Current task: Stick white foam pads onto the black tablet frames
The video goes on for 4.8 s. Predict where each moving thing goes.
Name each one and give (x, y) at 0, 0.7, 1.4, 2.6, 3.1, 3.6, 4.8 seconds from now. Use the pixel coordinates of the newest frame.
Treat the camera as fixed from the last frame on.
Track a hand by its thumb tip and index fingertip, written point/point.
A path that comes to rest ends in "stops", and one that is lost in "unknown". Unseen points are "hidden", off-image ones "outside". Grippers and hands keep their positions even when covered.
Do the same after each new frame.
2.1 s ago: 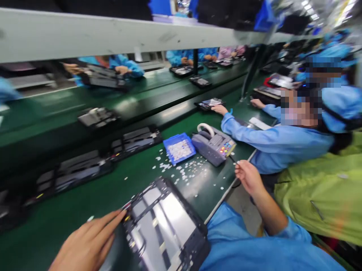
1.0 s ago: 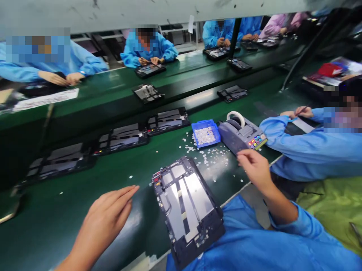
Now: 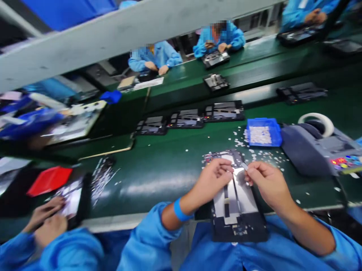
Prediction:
black tablet frame: (236, 199) (230, 199) (230, 196) (233, 195) stops
left hand: (228, 173)/(228, 165) (204, 170)/(206, 172) (204, 168)/(206, 169) (208, 171)/(209, 171) (207, 164)/(207, 169) (210, 158)/(210, 162) (210, 158)/(209, 155)
right hand: (246, 169)/(247, 174) (220, 161)/(212, 159) (222, 162)/(213, 159) (223, 162)/(213, 157) stops

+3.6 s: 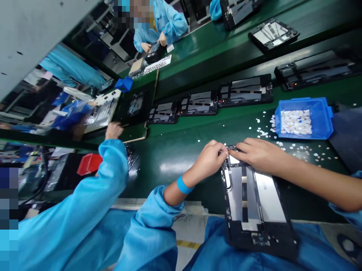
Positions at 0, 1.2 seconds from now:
left hand: (226, 152)/(226, 157) (226, 151)/(225, 147)

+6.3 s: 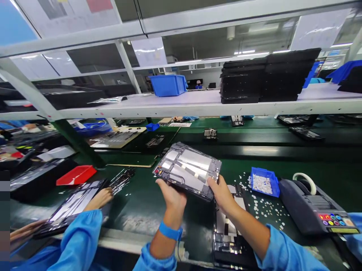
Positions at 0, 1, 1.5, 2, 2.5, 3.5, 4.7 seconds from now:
stack of black tablet frames: (188, 171) (195, 95) (201, 96) (200, 100) (200, 100) (200, 100) hidden
black tablet frame: hidden (176, 150) (176, 150) (176, 150) (174, 150) (237, 222) (233, 207)
right hand: (208, 176)/(208, 173) (194, 93)/(196, 100) (200, 103)/(194, 113) (186, 153)/(187, 155) (178, 153)/(179, 156) (249, 234)/(251, 214) (221, 196)/(219, 197)

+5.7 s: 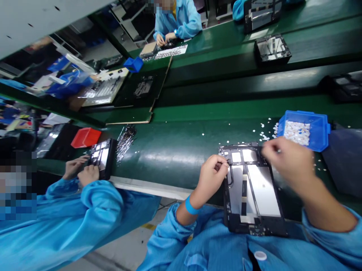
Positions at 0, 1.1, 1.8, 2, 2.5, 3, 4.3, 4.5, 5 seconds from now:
left hand: (225, 164)/(226, 166) (224, 163)/(224, 165) (219, 160)/(225, 154) (220, 159)/(226, 154) (220, 160)/(226, 155) (217, 160)/(226, 153) (241, 166)/(240, 163) (228, 159)/(226, 162) (223, 157)/(223, 161)
right hand: (269, 144)/(269, 147) (304, 134)/(304, 140) (230, 151)/(235, 159) (231, 151)/(235, 159) (240, 161)/(230, 158) (271, 172)/(259, 163) (245, 168)/(245, 173) (237, 165)/(237, 170) (244, 154)/(237, 151)

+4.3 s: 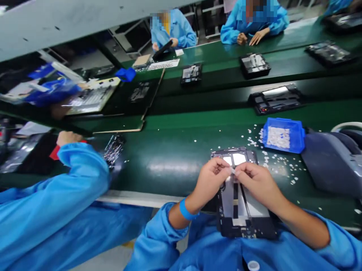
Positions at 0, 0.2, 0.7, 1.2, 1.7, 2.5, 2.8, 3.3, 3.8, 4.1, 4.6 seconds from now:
black tablet frame: (242, 194) (242, 194) (240, 194) (242, 193) (243, 192) (245, 191) (245, 191) (243, 191) (179, 175) (151, 168) (152, 166)
black tablet frame: hidden hidden hidden hidden hidden hidden hidden hidden (243, 177) (240, 189) (242, 189)
left hand: (231, 170)/(230, 166) (219, 164)/(217, 166) (214, 162)/(215, 166) (217, 167)/(219, 167) (217, 157)/(218, 160) (219, 155)/(220, 158) (219, 155)/(219, 158) (219, 162)/(218, 153) unknown
right hand: (235, 171)/(235, 177) (227, 169)/(228, 174) (233, 158)/(227, 156) (235, 159)/(226, 156) (235, 158)/(225, 156) (233, 159)/(224, 156) (233, 159)/(224, 156) (246, 162)/(238, 158) (238, 199)/(229, 180) (237, 156)/(231, 152) (228, 153)/(223, 151)

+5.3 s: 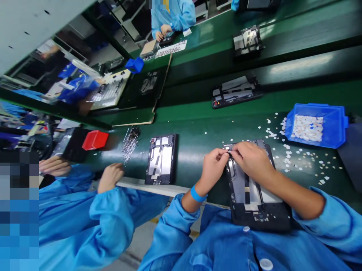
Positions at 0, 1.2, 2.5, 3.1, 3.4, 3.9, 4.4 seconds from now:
left hand: (228, 154)/(230, 155) (226, 158)/(227, 159) (227, 159)/(227, 157) (222, 154)/(227, 148) (222, 155)/(228, 149) (219, 153)/(227, 149) (236, 154)/(244, 148)
right hand: (233, 152)/(232, 153) (233, 155)/(232, 159) (291, 132)/(289, 136) (232, 145)/(236, 152) (231, 145)/(236, 151) (239, 156)/(228, 153) outside

